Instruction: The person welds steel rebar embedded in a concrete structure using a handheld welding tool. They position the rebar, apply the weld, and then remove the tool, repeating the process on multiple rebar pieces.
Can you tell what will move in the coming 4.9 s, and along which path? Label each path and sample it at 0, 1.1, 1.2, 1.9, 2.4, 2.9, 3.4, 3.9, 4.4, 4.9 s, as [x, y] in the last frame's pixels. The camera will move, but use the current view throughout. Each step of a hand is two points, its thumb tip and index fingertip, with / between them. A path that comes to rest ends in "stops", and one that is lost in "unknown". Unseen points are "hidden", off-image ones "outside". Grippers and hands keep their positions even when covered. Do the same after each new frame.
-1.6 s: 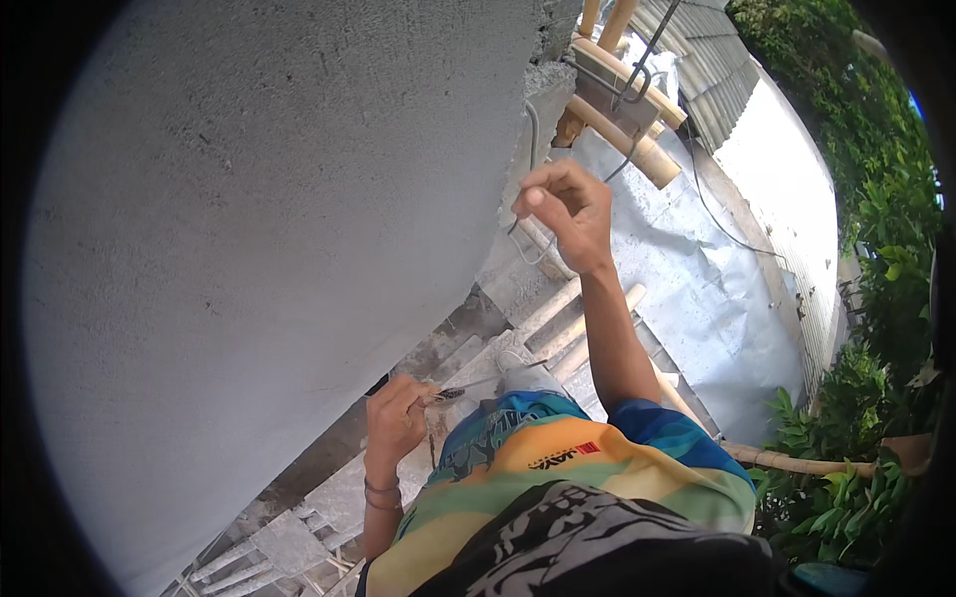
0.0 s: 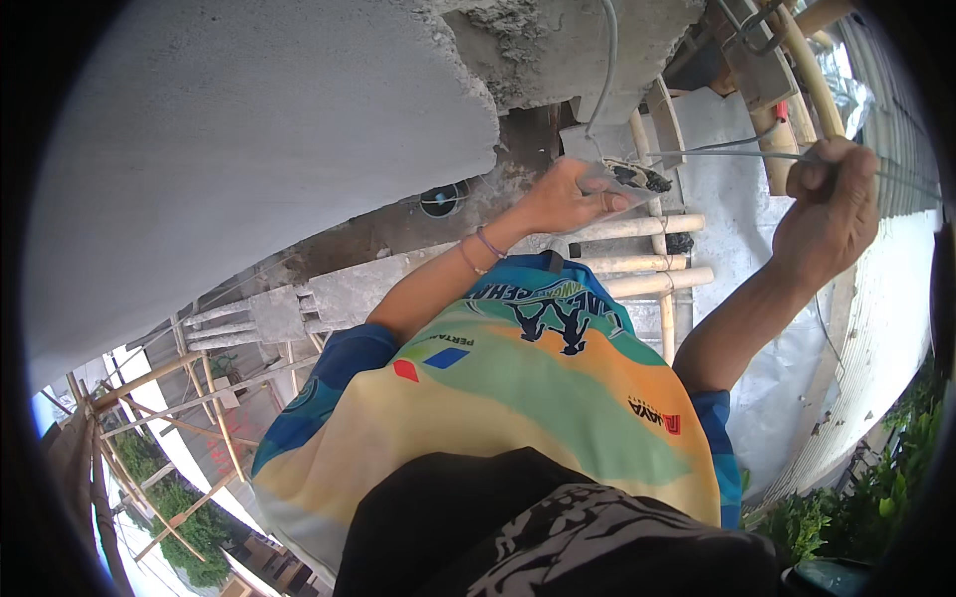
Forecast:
red and black electrode holder: [780, 109] [780, 109] [780, 109] [780, 109] [778, 77] [787, 212] [723, 230] [705, 248] [678, 246] [677, 251]
thin welding electrode rod: [777, 155] [747, 296] [732, 278] [534, 174] [527, 159] [520, 145] [569, 178] [619, 218] [577, 163] [586, 153]
packet of welding electrodes: [624, 179] outside outside outside stops
left hand: [627, 207]/[621, 194] outside outside [567, 199]/[569, 205] [490, 261]/[496, 262] [582, 204]/[584, 207] [641, 287]/[637, 267] [638, 230]/[638, 225] [654, 191]/[656, 184] [665, 197]/[661, 189]
right hand: [868, 180]/[824, 163] [746, 272]/[744, 260] [721, 257]/[717, 251] [730, 146]/[735, 142] [769, 87]/[783, 95] [772, 227]/[770, 207] [701, 244]/[694, 223] [693, 249]/[701, 237] [655, 258]/[661, 249] [655, 259]/[661, 252]

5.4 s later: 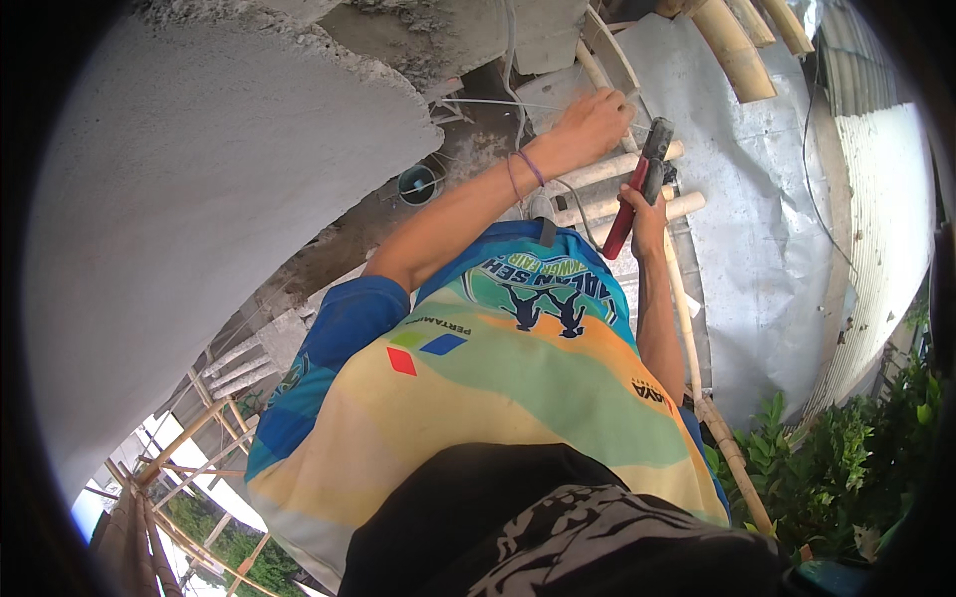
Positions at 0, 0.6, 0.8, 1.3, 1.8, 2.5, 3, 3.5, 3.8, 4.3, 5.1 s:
red and black electrode holder: [641, 184] [639, 188] [642, 184] [591, 184] [572, 212] [581, 221] [571, 224] [568, 225] [563, 215] [556, 200] [551, 205]
thin welding electrode rod: [526, 104] [541, 111] [564, 94] [567, 110] [563, 136] [584, 145] [573, 148] [571, 151] [567, 146] [556, 135] [551, 139]
hooked steel rebar piece: hidden hidden hidden hidden hidden hidden hidden hidden hidden [648, 205] [605, 90]
left hand: [625, 135]/[628, 117] [617, 229]/[611, 189] [633, 215]/[633, 176] [596, 211]/[595, 182] [580, 235]/[582, 203] [583, 243]/[587, 216] [575, 244]/[579, 213] [571, 246]/[575, 217] [566, 236]/[569, 212] [558, 221]/[559, 202] [551, 226]/[551, 206]
right hand: [624, 193]/[630, 180] [615, 202]/[632, 184] [609, 196]/[636, 183] [648, 119]/[641, 89] outside outside outside unknown

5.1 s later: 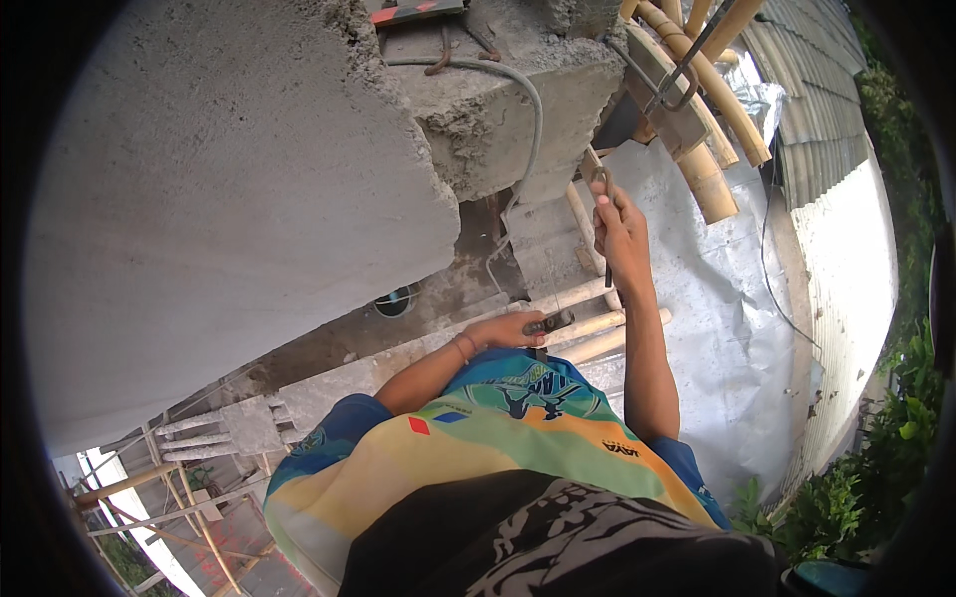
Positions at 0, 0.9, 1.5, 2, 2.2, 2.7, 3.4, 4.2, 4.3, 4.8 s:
red and black electrode holder: [550, 324] [548, 342] [546, 347] [541, 346] [542, 344] [546, 344] [558, 338] [626, 329] [639, 334] [647, 304]
thin welding electrode rod: [548, 266] [553, 279] [550, 282] [543, 282] [544, 282] [546, 280] [559, 273] [591, 214] [599, 203] [592, 176]
hooked steel rebar piece: [608, 227] [636, 76] [648, 74] [622, 62] [612, 60] [615, 60] [409, 37] [433, 33] stops
left hand: [545, 343]/[543, 326] [540, 359]/[543, 343] [537, 362]/[540, 345] [532, 363]/[535, 344] [534, 361]/[537, 341] [538, 360]/[540, 342] [552, 355]/[554, 335] [614, 353]/[619, 314] [617, 356]/[622, 319] [648, 347]/[648, 288]
right hand: [616, 197]/[595, 208] [629, 72]/[599, 82] [621, 73]/[598, 81] [616, 69]/[591, 86] [612, 69]/[587, 88] [615, 68]/[589, 90] [417, 44]/[427, 19] [579, 331]/[623, 298] [598, 327]/[631, 301] [581, 366]/[638, 290]

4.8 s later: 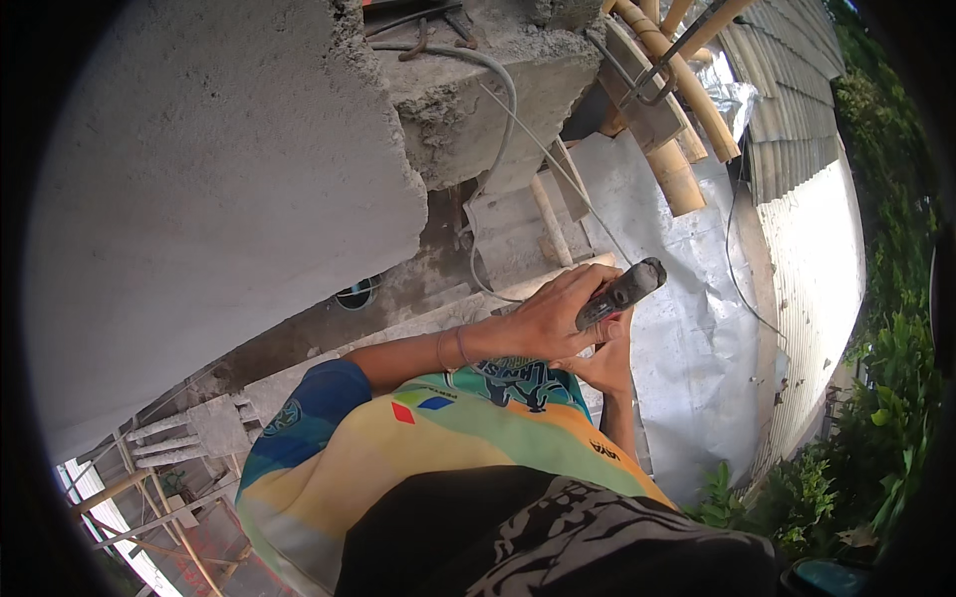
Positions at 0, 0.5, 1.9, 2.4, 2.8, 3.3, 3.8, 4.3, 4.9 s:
red and black electrode holder: [618, 296] [702, 315] [673, 224] [637, 224] [655, 246] [665, 248] [658, 231] stops
thin welding electrode rod: [565, 167] [694, 131] [648, 92] [629, 97] [650, 105] [654, 93] [639, 97] stops
left hand: [621, 338]/[620, 279] [488, 324]/[441, 278] [204, 263]/[206, 241] [211, 258]/[210, 239] [213, 246]/[210, 235] [214, 252]/[212, 238] [213, 262]/[210, 240] stops
right hand: [552, 357]/[608, 281] [647, 304]/[715, 280] [615, 216]/[676, 212] [575, 222]/[643, 206] [603, 232]/[671, 211] [599, 237]/[674, 221] [598, 226]/[667, 209] stops

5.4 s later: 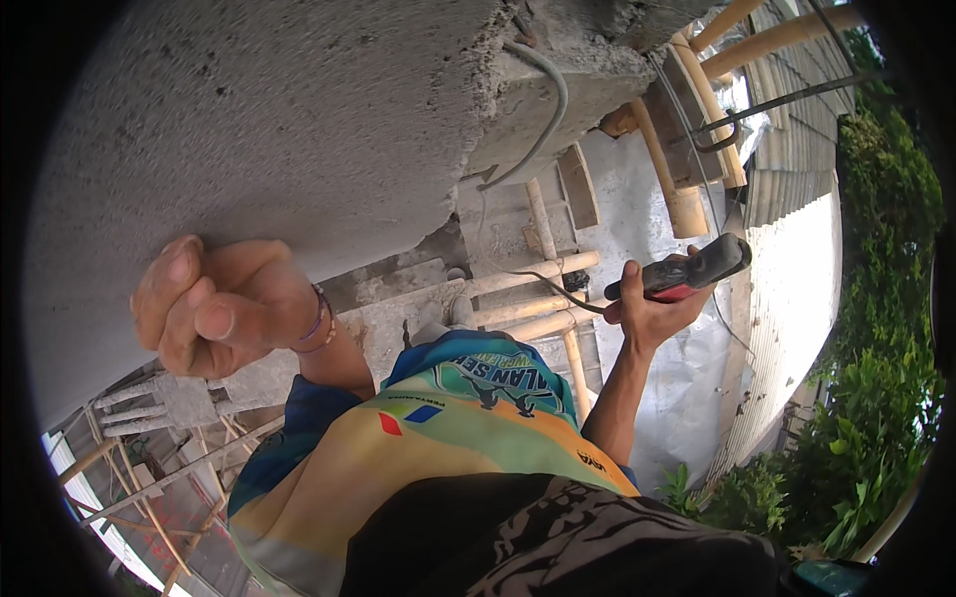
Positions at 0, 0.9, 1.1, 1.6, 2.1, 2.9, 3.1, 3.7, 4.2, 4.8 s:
red and black electrode holder: [681, 275] [683, 310] [681, 293] [677, 276] [677, 275] [679, 269] [679, 268] [680, 264] [681, 261] [682, 256]
thin welding electrode rod: [692, 140] [711, 162] [697, 144] [693, 142] [693, 140] [692, 139] stops
right hand: [625, 263]/[688, 252] [637, 292]/[698, 277] [623, 279]/[691, 268] [623, 264]/[688, 253] [622, 261]/[688, 250] stops

